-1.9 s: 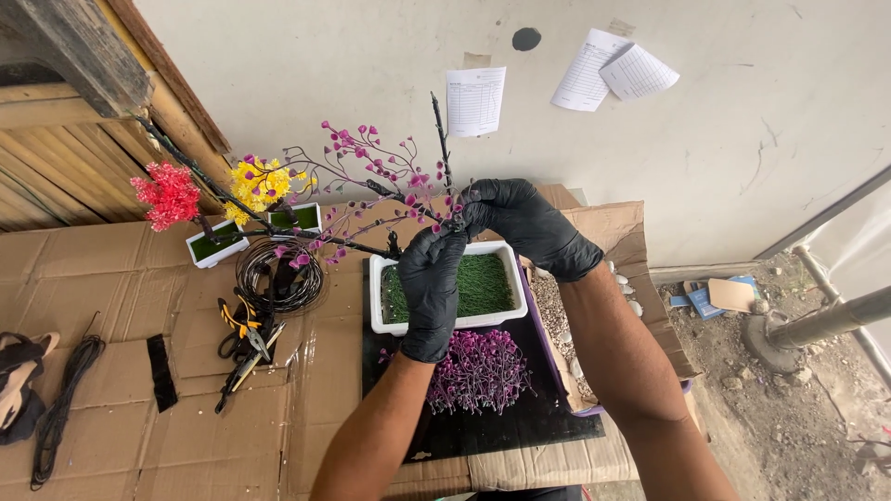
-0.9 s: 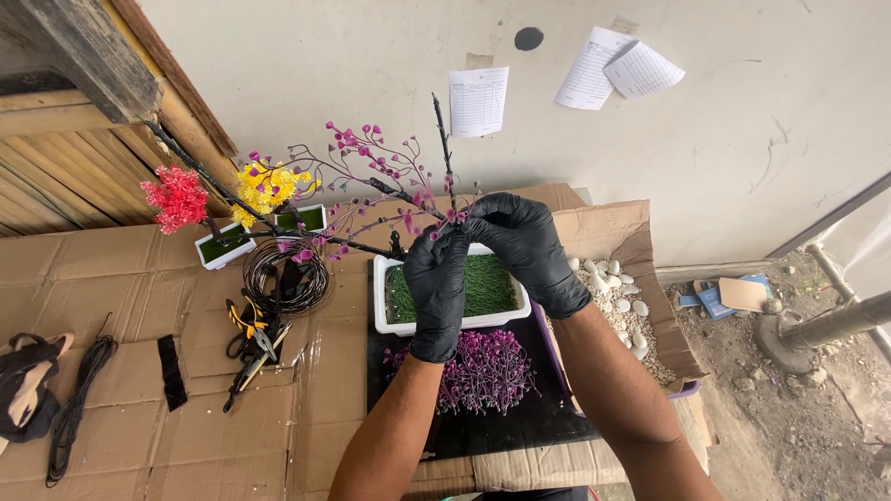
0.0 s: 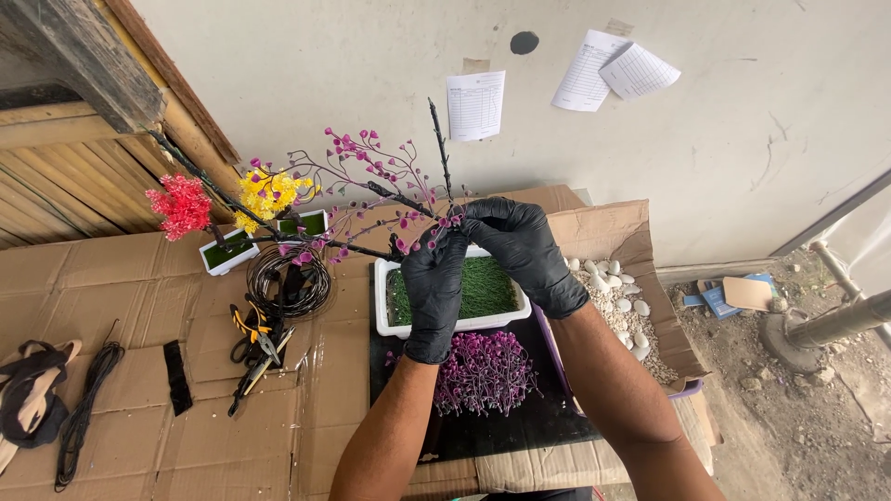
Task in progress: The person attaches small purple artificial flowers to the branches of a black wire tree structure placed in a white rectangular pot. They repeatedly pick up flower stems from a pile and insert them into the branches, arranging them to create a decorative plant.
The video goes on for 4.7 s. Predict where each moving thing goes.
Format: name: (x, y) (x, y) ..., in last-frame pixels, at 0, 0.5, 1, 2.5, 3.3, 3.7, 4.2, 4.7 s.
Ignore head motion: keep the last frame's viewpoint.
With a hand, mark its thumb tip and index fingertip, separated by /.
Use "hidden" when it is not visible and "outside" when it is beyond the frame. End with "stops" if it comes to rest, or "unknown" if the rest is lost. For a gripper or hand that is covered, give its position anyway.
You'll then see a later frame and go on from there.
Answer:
purple flower sprig: (425, 223) (428, 213) (437, 181) (438, 172) (480, 172) (482, 170) (473, 171) (460, 173)

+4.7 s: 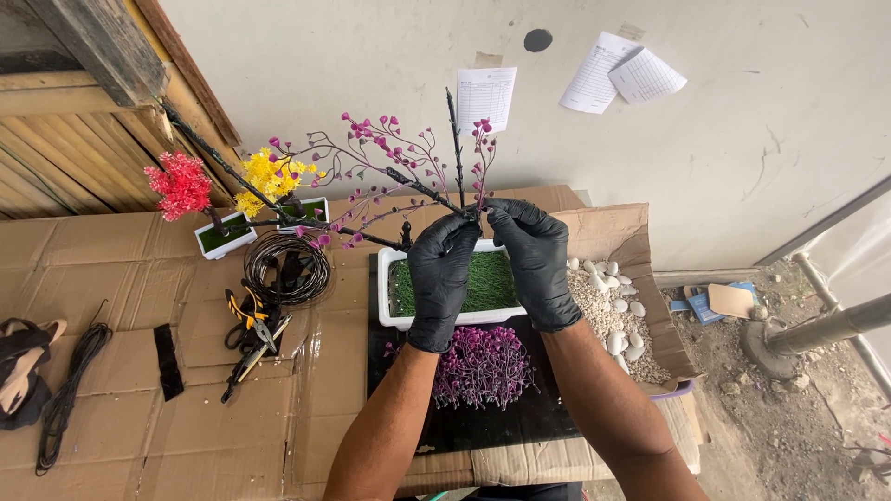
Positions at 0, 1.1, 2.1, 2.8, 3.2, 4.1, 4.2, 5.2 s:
purple flower sprig: (482, 164) (463, 194) (420, 251) (442, 251) (424, 235) (424, 233) (422, 234) (422, 260)
left hand: (481, 223)/(470, 209) (486, 224)/(472, 210) (471, 259)/(452, 255) (472, 252)/(452, 242) (455, 227)/(433, 219) (465, 225)/(445, 218) (464, 223)/(440, 216) (443, 256)/(436, 244)
right hand: (485, 204)/(487, 195) (481, 209)/(481, 209) (476, 238)/(477, 232) (481, 244)/(483, 240) (483, 219)/(491, 208) (490, 216)/(496, 212) (489, 216)/(494, 212) (489, 224)/(500, 208)

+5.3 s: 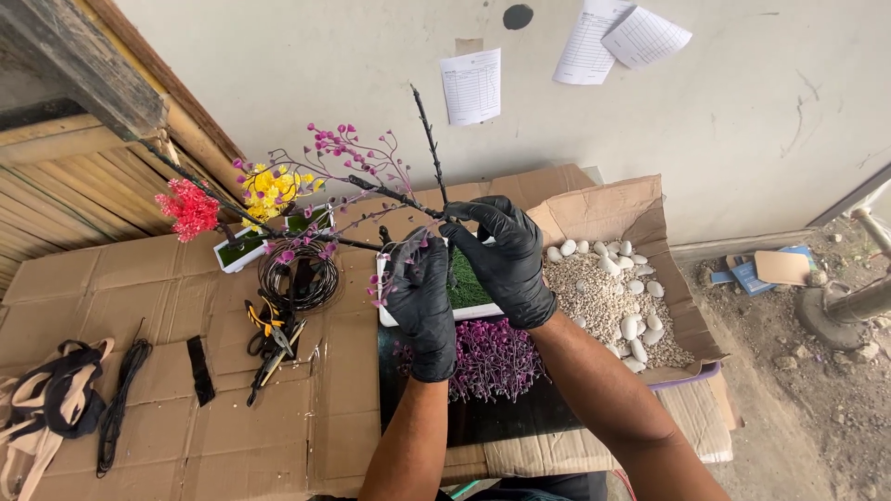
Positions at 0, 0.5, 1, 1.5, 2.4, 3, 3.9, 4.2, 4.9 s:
purple flower sprig: hidden hidden hidden hidden hidden (405, 381) (402, 368) (413, 374) (436, 358)
left hand: (428, 257)/(422, 245) (428, 333)/(412, 314) (406, 406)/(394, 399) (410, 403)/(400, 400) (403, 412)/(403, 414) (379, 414)/(383, 418) (373, 395)/(373, 401) (384, 396)/(392, 400) (438, 386)/(447, 388)
right hand: (442, 221)/(450, 204) (448, 255)/(456, 243) (432, 417)/(431, 409) (388, 369)/(397, 359) (423, 401)/(423, 393) (439, 366)/(432, 364) (468, 355)/(467, 325) (446, 367)/(437, 349) (437, 378)/(439, 381)

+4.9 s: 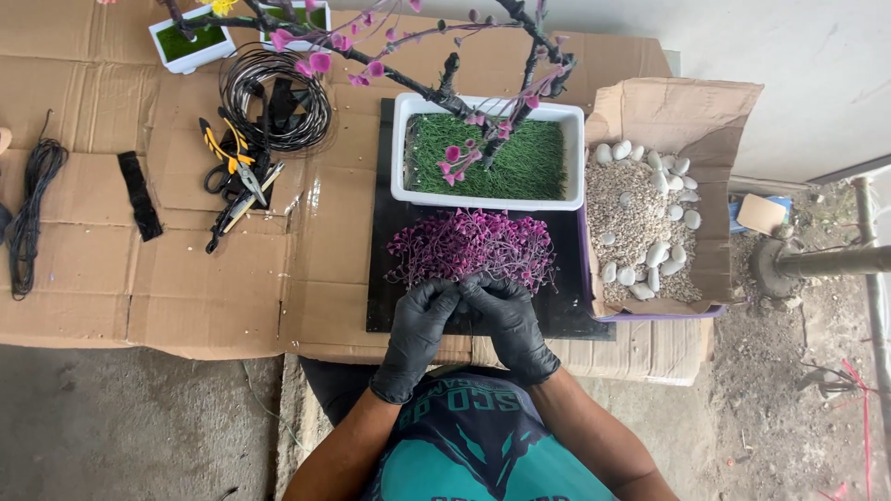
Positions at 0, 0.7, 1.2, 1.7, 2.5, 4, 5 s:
purple flower sprig: (459, 253) (484, 248) (533, 244) (613, 203) outside outside outside
left hand: (455, 284)/(463, 288) (470, 290)/(474, 280) (492, 277)/(495, 271) (507, 208)/(482, 139) (563, 79)/(539, 47) (552, 86)/(550, 56) (557, 83)/(539, 46)
right hand: (460, 278)/(461, 281) (477, 278)/(474, 284) (502, 267)/(506, 266) (563, 233)/(564, 228) (612, 20)/(608, 37) (596, 24)/(592, 37) (600, 32)/(600, 36)

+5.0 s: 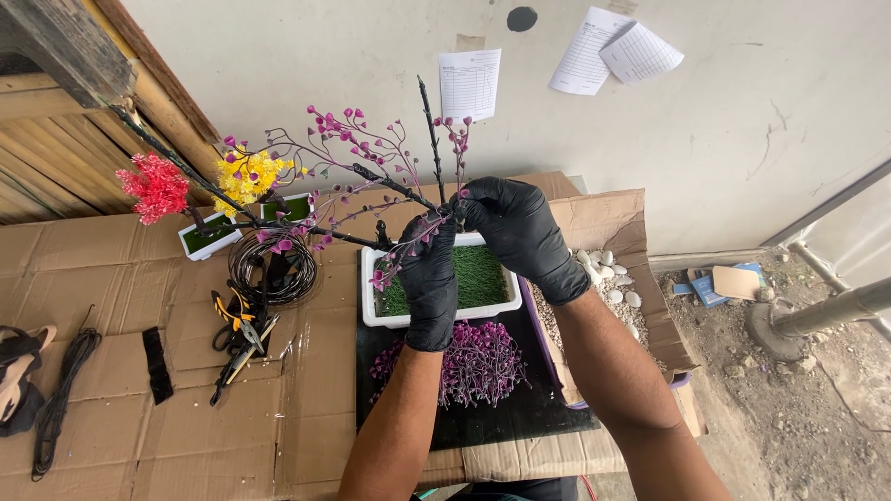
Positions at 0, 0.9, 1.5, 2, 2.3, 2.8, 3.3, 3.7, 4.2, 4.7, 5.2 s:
purple flower sprig: (458, 150) (469, 152) (452, 156) (459, 153) (454, 152) (457, 174) stops
left hand: (453, 225)/(436, 205) (457, 239)/(461, 222) (465, 233)/(460, 216) (465, 223)/(454, 211) (466, 217)/(451, 207) (451, 259)/(430, 230) (413, 422)/(405, 397) (430, 409)/(420, 399) (428, 399)/(425, 395) (427, 398)/(423, 397) (434, 400)/(439, 398)
right hand: (454, 197)/(455, 199) (452, 211)/(455, 204) (444, 202)/(448, 203) (445, 203)/(448, 209) (443, 201)/(448, 204) (480, 229)/(478, 219) (482, 431)/(486, 411) (452, 398)/(456, 391) (445, 382)/(452, 377) (459, 374)/(460, 369) (472, 386)/(470, 376)

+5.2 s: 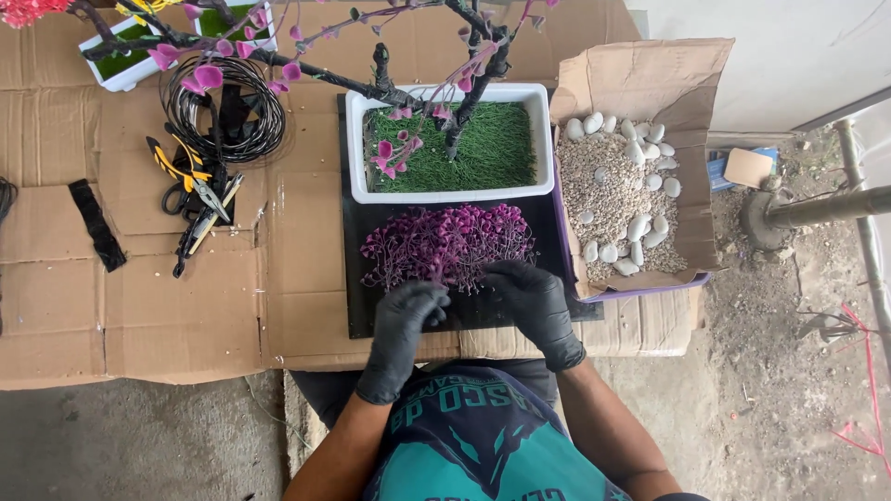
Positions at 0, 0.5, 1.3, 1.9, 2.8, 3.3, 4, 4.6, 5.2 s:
purple flower sprig: (437, 262) (424, 253) (480, 260) (542, 209) (580, 162) (635, 116) (608, 95) (589, 114) (583, 120)
left hand: (440, 292)/(444, 289) (436, 289)/(427, 288) (475, 295)/(450, 299) (510, 264)/(510, 256) (480, 240)/(490, 229) (472, 175)/(469, 132) (494, 72)/(490, 51) (511, 63)/(488, 55) (497, 61)/(487, 54)
right hand: (484, 278)/(482, 267) (506, 273)/(509, 273) (506, 297)/(505, 294) (512, 251)/(518, 247) (528, 186)/(527, 192) (526, 67)/(549, 62) (517, 55)/(530, 48) (511, 67)/(521, 67) (512, 64)/(514, 68)

